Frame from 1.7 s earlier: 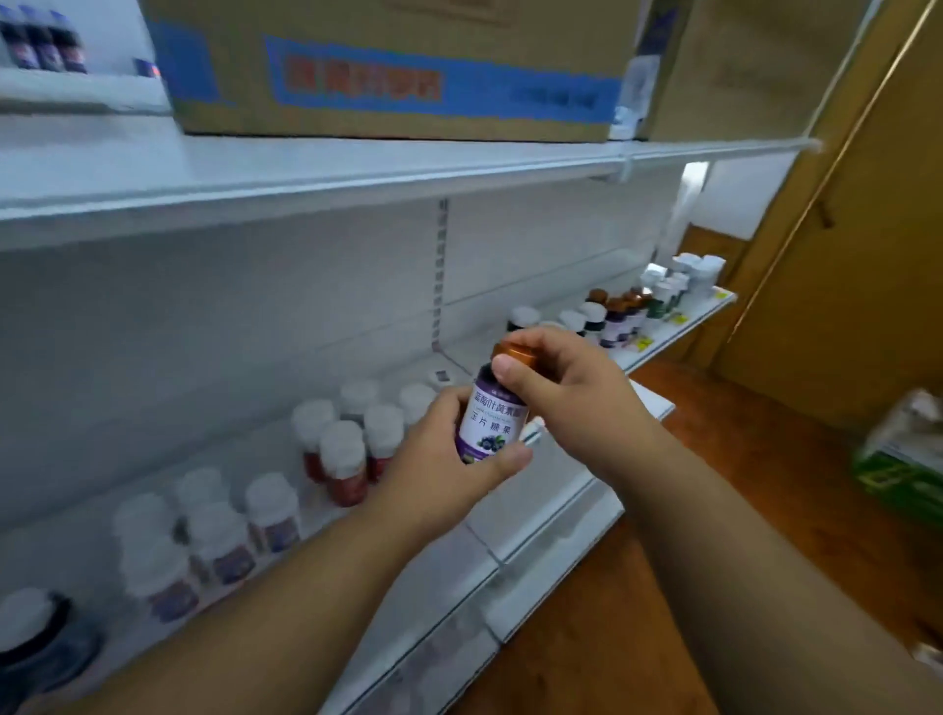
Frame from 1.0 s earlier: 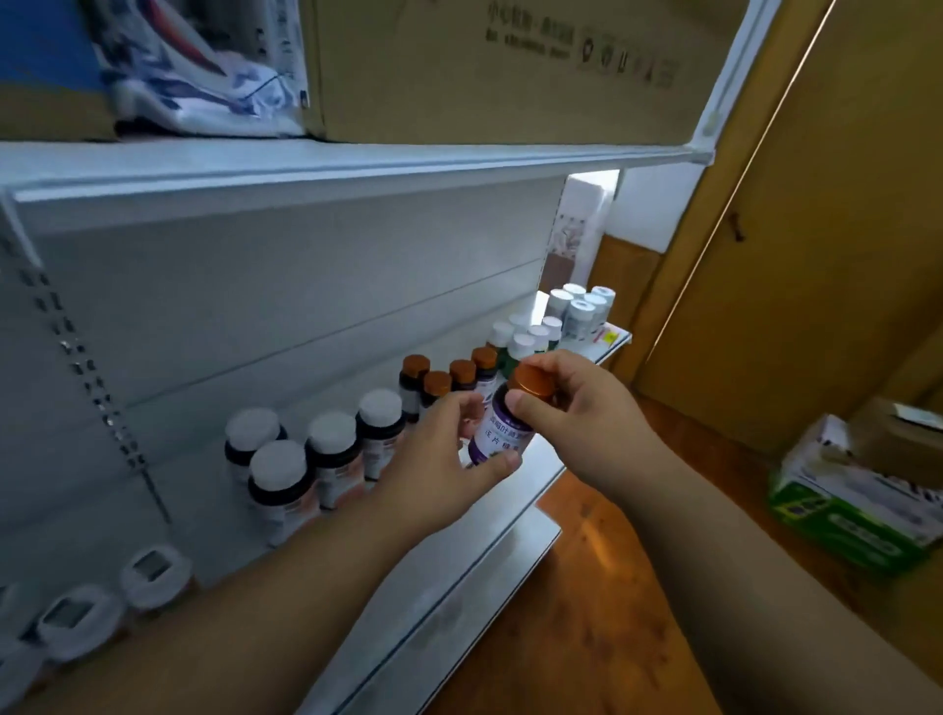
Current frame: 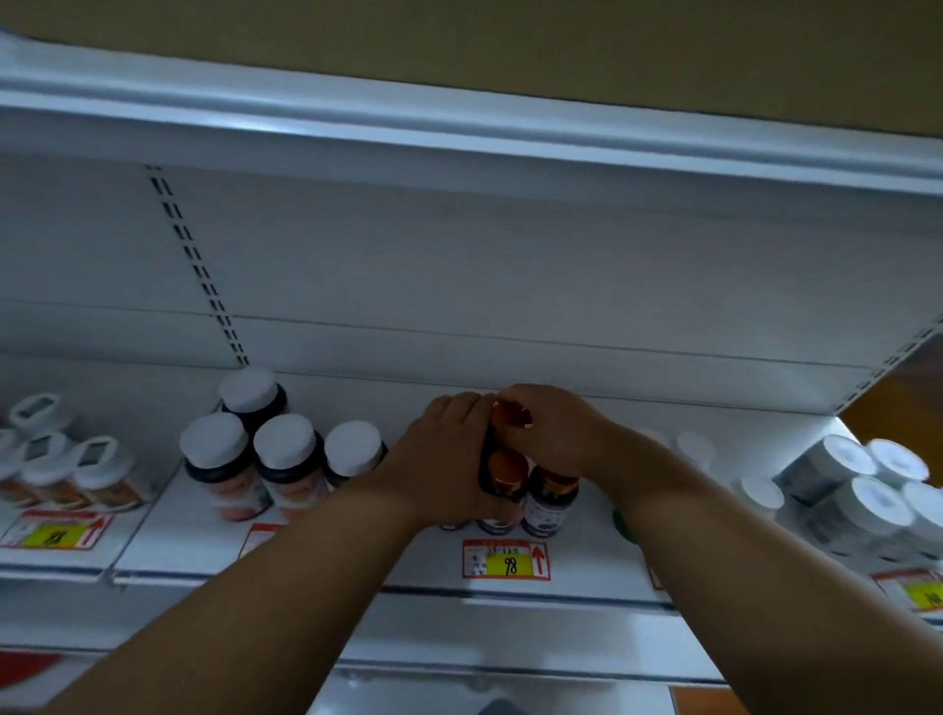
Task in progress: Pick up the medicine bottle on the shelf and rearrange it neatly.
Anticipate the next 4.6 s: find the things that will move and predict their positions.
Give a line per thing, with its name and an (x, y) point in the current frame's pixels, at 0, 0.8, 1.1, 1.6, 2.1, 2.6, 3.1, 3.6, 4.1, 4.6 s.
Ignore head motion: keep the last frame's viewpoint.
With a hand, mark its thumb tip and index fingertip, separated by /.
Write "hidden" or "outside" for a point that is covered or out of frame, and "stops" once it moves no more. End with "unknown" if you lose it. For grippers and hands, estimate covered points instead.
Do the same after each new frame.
left hand: (523, 508)/(499, 395) (517, 515)/(498, 418) (514, 516)/(494, 405) (515, 515)/(498, 414) (518, 511)/(493, 418) (510, 516)/(492, 377) (502, 570)/(474, 449) (483, 574)/(455, 449) outside outside
right hand: (492, 423)/(495, 418) (501, 506)/(499, 399) (497, 413)/(488, 419) (544, 511)/(540, 460) (542, 505)/(533, 442) (540, 501)/(540, 429) (549, 497)/(538, 441) (534, 500)/(528, 420) outside outside

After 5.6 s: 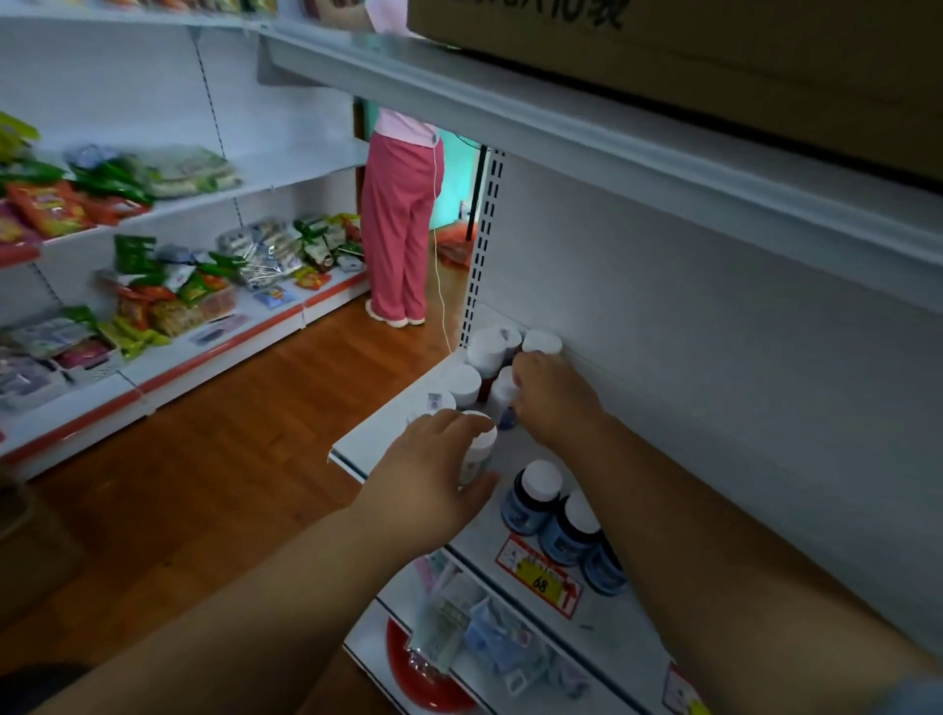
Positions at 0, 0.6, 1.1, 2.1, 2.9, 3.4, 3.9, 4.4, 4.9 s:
white bottle with blue-purple label: (505, 398) (689, 513) outside hidden (837, 637) stops
dark bottle with white cap and pink-white label: (541, 348) (541, 348) (541, 348) (541, 348) (534, 371) (648, 415) outside outside outside
left hand: (501, 472)/(491, 420) (700, 561)/(697, 516) outside/(858, 557) outside/(840, 559) (527, 394)/(531, 350) (625, 434)/(640, 401) outside unknown
right hand: (526, 398)/(521, 380) (727, 471)/(741, 479) outside (834, 605)/(861, 611) (528, 367)/(547, 342) (683, 336)/(702, 370) outside unknown

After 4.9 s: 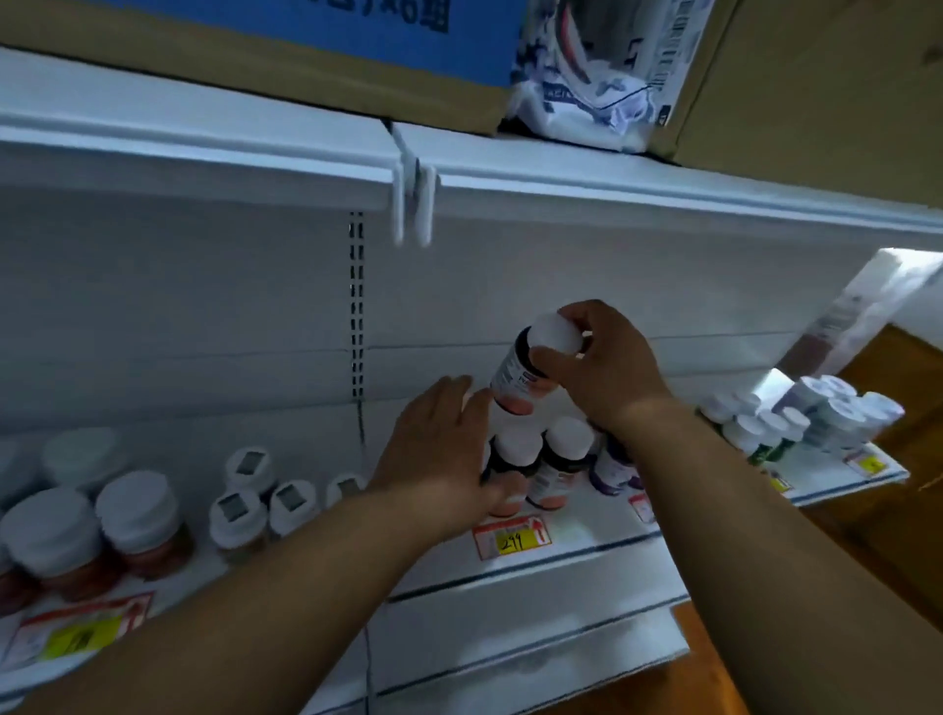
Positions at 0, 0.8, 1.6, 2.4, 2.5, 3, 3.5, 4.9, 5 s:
dark bottle with white cap and pink-white label: (533, 363) (501, 406) stops
white bottle with red label: outside outside outside outside outside outside outside (776, 468) (751, 465)
left hand: (524, 468)/(487, 372) (535, 459)/(479, 380) outside outside outside outside outside (828, 513)/(771, 462) (803, 513)/(745, 466)
right hand: (532, 350)/(554, 319) (490, 405)/(493, 391) outside outside outside outside outside (795, 436)/(787, 416) (765, 430)/(758, 411)

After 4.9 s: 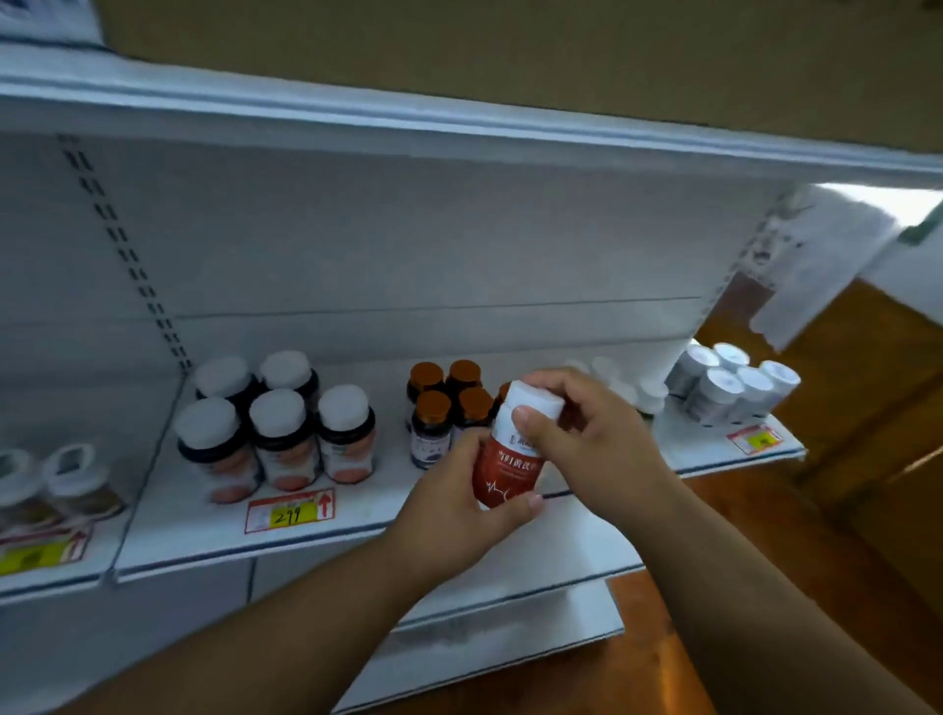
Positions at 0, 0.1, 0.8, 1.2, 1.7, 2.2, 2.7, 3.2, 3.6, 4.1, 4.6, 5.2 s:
white bottle with red label: (516, 447) (487, 443) outside outside outside outside outside outside hidden hidden hidden hidden
left hand: (546, 497)/(517, 440) (518, 498)/(486, 444) outside outside outside outside outside outside outside outside outside outside
right hand: (519, 410)/(520, 386) (486, 402)/(487, 381) outside outside outside outside outside outside outside outside outside outside

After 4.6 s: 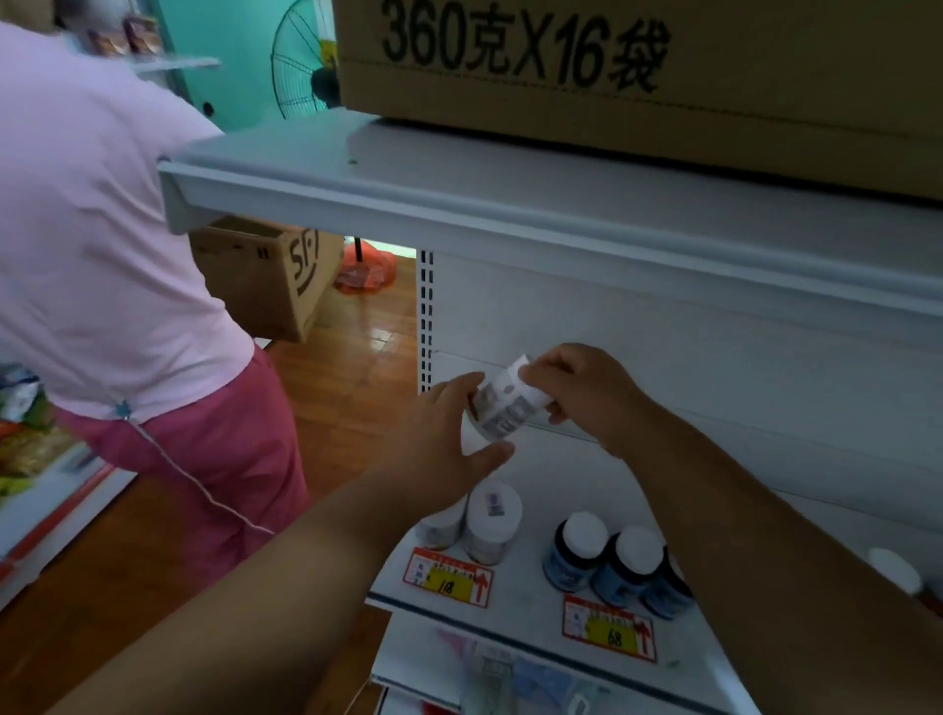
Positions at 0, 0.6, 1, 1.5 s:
white bottle with grey label and barcode on cap: (510, 400) (531, 415) (500, 457) (498, 464)
left hand: (506, 444)/(483, 376) (517, 481)/(481, 395) (516, 516)/(481, 424) (514, 505)/(477, 418)
right hand: (520, 368)/(533, 374) (526, 414)/(534, 371) (491, 466)/(481, 437) (501, 442)/(507, 404)

